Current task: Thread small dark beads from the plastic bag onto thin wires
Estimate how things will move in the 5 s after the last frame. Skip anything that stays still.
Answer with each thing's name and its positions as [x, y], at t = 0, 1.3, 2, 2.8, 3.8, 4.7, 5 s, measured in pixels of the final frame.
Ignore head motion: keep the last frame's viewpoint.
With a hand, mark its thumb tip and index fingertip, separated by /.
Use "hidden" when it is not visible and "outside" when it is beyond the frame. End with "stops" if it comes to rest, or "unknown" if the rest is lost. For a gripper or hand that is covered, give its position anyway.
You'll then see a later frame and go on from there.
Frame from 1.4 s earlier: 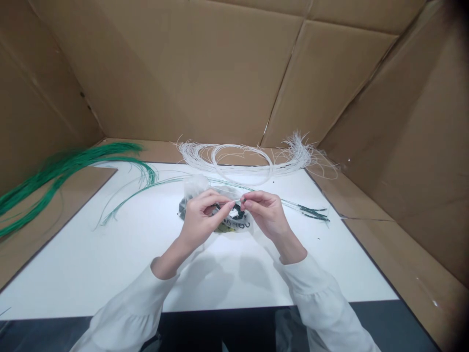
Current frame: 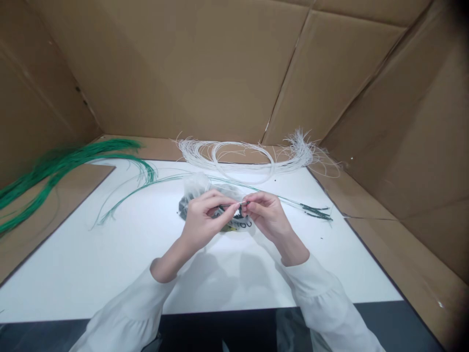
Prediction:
thin wire for beading: [240, 203] [240, 204] [238, 205] [233, 190] [228, 194] stops
left hand: [237, 207]/[239, 207] [237, 207]/[240, 207] [236, 209]/[242, 204] [222, 196]/[221, 198] [227, 197]/[227, 199] stops
right hand: [247, 205]/[249, 201] [244, 206]/[246, 202] [240, 209]/[245, 207] [254, 189]/[254, 192] [237, 203]/[236, 197] [236, 205]/[233, 207] [241, 202]/[242, 200]

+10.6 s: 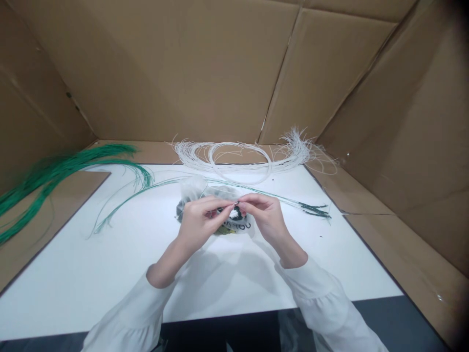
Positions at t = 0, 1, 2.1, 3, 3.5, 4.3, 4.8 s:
right hand: [239, 206]/[238, 201] [237, 205]/[234, 203] [232, 211]/[231, 212] [242, 200]/[242, 197] [244, 204]/[246, 198] stops

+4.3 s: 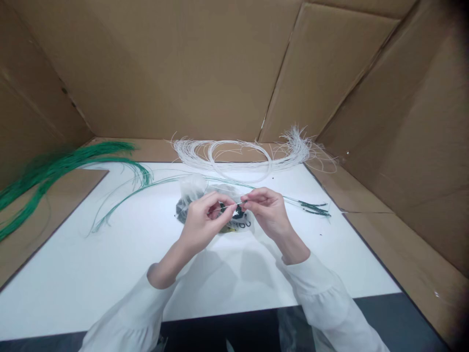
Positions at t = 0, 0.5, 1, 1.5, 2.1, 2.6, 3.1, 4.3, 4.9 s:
thin wire for beading: [237, 203] [237, 203] [234, 201] [236, 201] [235, 202] [235, 202] [234, 205] [225, 192] [228, 195]
left hand: [234, 206]/[233, 209] [233, 207]/[232, 209] [231, 203]/[230, 205] [232, 205]/[231, 207] [232, 205]/[231, 208] [231, 205]/[231, 208] [233, 207]/[234, 205] [224, 195]/[223, 198] [226, 199]/[226, 200]
right hand: [244, 206]/[249, 197] [243, 205]/[250, 196] [239, 206]/[242, 198] [240, 204]/[241, 199] [241, 204]/[240, 199] [241, 204]/[239, 200] [236, 208]/[238, 208] [242, 209]/[238, 211] [238, 200]/[236, 199]

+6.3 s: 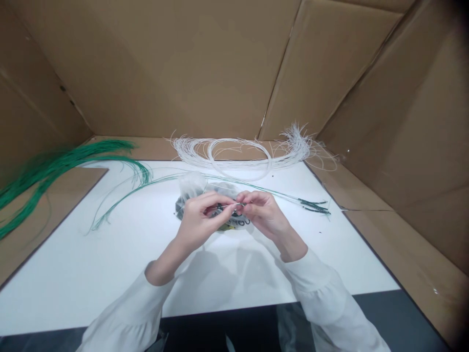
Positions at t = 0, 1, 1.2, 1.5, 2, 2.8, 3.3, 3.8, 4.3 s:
thin wire for beading: [237, 203] [237, 205] [237, 205] [236, 204] [236, 206] [235, 205] [235, 202] [233, 199] [229, 197]
right hand: [243, 210]/[246, 204] [241, 211]/[246, 204] [241, 210]/[245, 204] [240, 209]/[241, 204] [238, 211]/[239, 205] [236, 211]/[236, 207] [239, 204]/[242, 195] [244, 208]/[240, 214] [248, 196]/[244, 194]

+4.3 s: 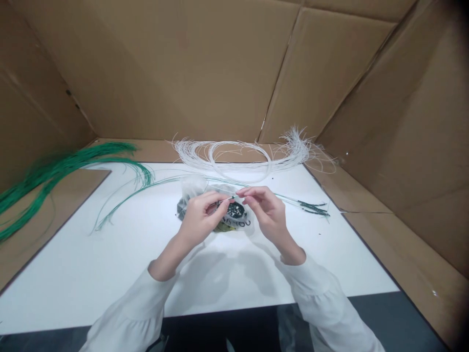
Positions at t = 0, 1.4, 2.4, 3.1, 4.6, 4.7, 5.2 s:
left hand: [230, 202]/[234, 204] [226, 197]/[225, 193] [233, 204]/[233, 206] stops
right hand: [248, 197]/[244, 196] [240, 204]/[240, 200] stops

